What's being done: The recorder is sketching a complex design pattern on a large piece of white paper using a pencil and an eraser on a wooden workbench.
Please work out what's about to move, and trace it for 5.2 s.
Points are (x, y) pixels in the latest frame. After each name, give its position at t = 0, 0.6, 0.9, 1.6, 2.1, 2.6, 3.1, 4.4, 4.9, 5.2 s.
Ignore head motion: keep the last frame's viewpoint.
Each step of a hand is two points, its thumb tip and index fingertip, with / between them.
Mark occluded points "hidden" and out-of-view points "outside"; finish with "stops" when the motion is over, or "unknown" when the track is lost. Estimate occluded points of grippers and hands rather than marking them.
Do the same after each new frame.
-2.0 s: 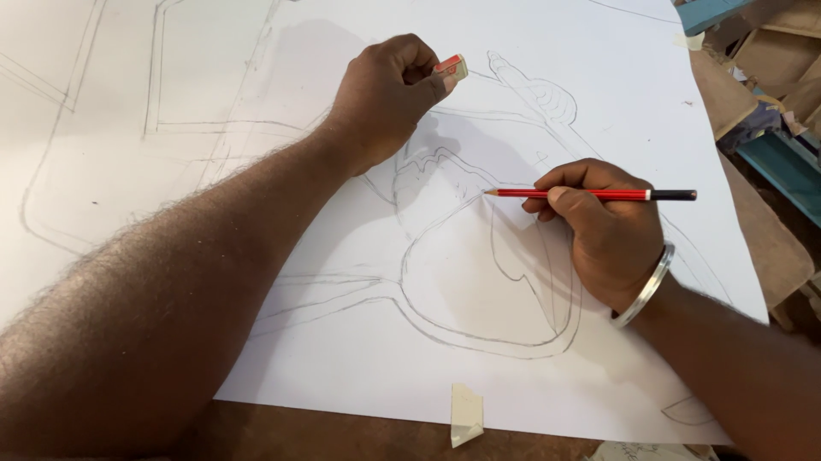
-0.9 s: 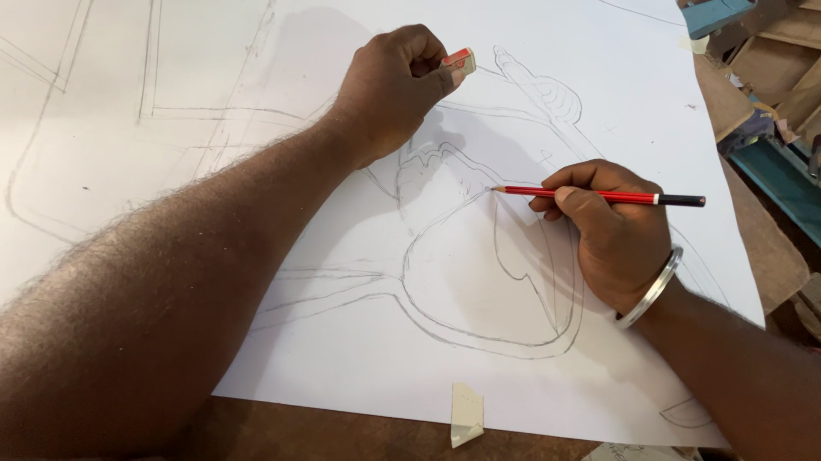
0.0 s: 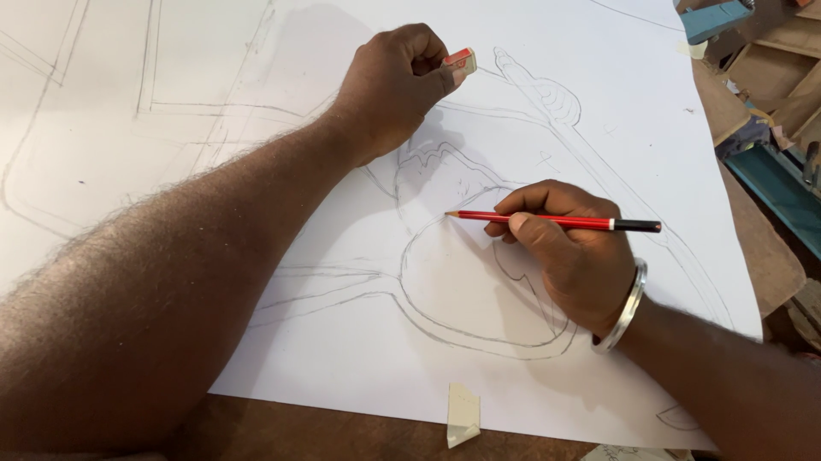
red pencil with black end: (554, 220) (524, 249) (539, 237) (619, 192) (603, 179) (580, 145) (575, 157) (570, 158) stops
small eraser in red sleeve: (460, 61) (462, 62) (463, 63) (472, 70) (467, 57) (444, 51) (433, 55) hidden hidden hidden
left hand: (459, 73)/(440, 77) (462, 75)/(443, 77) (462, 75)/(444, 79) (470, 81)/(451, 84) (466, 69)/(447, 72) (443, 64)/(424, 66) (444, 58)/(421, 65) (418, 42)/(425, 38) stops
right hand: (524, 222)/(505, 216) (491, 252)/(471, 248) (508, 238)/(488, 235) (592, 186)/(571, 181) (578, 175)/(561, 174) (543, 150)/(526, 140) (533, 170)/(518, 167) (528, 173)/(512, 172) (525, 169)/(509, 169) (524, 165)/(507, 165)

